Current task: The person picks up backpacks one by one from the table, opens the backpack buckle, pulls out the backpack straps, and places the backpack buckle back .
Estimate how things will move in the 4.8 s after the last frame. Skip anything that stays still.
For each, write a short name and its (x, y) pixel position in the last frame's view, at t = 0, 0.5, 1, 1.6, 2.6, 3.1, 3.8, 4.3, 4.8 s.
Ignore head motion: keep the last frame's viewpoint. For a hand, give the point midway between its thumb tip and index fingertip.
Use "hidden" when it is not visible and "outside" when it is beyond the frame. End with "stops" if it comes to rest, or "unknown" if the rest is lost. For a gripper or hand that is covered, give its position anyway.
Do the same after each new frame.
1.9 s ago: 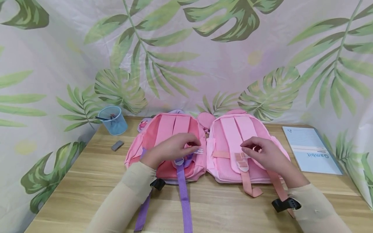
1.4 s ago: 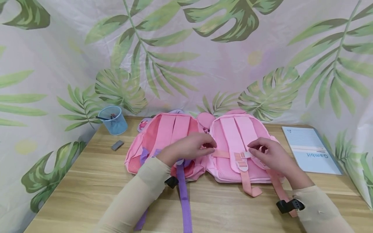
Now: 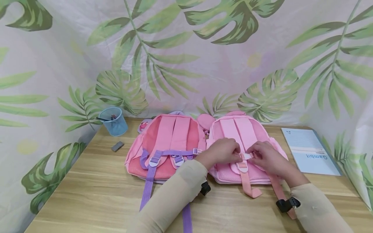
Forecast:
peach backpack chest strap with white buckle: (247, 157) (246, 157) (246, 157) (245, 156) (246, 155) (246, 152) (245, 147) stops
left hand: (231, 156) (233, 158) (233, 157) (233, 157) (233, 157) (233, 153) (234, 149) stops
right hand: (240, 156) (240, 157) (243, 156) (244, 151) (246, 155) (247, 152) (239, 153) stops

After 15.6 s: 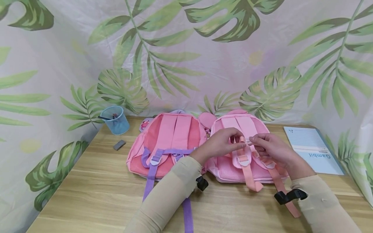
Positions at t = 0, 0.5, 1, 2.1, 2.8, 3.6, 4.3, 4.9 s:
left hand: (236, 143) (235, 149) (236, 150) (236, 151) (238, 141) stops
right hand: (242, 142) (244, 142) (245, 140) (248, 137) (247, 138) (244, 142) stops

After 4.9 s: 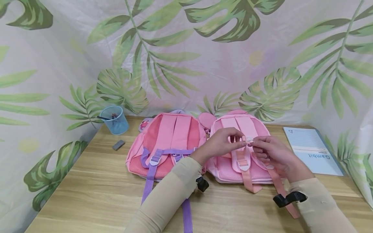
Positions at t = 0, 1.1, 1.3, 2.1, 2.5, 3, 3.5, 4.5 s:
left hand: (237, 142) (238, 149) (238, 151) (237, 152) (236, 154) (238, 146) (240, 139) (239, 140)
right hand: (243, 143) (247, 141) (246, 141) (247, 140) (249, 137) (248, 137) (249, 137) (247, 143)

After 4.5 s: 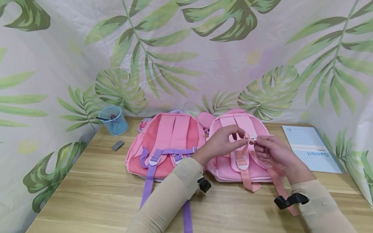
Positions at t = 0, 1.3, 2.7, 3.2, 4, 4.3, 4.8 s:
left hand: (238, 139) (239, 139) (236, 154) (237, 152) (243, 138) stops
right hand: (246, 142) (245, 136) (249, 135) (250, 134) (249, 136) (245, 142) (244, 141)

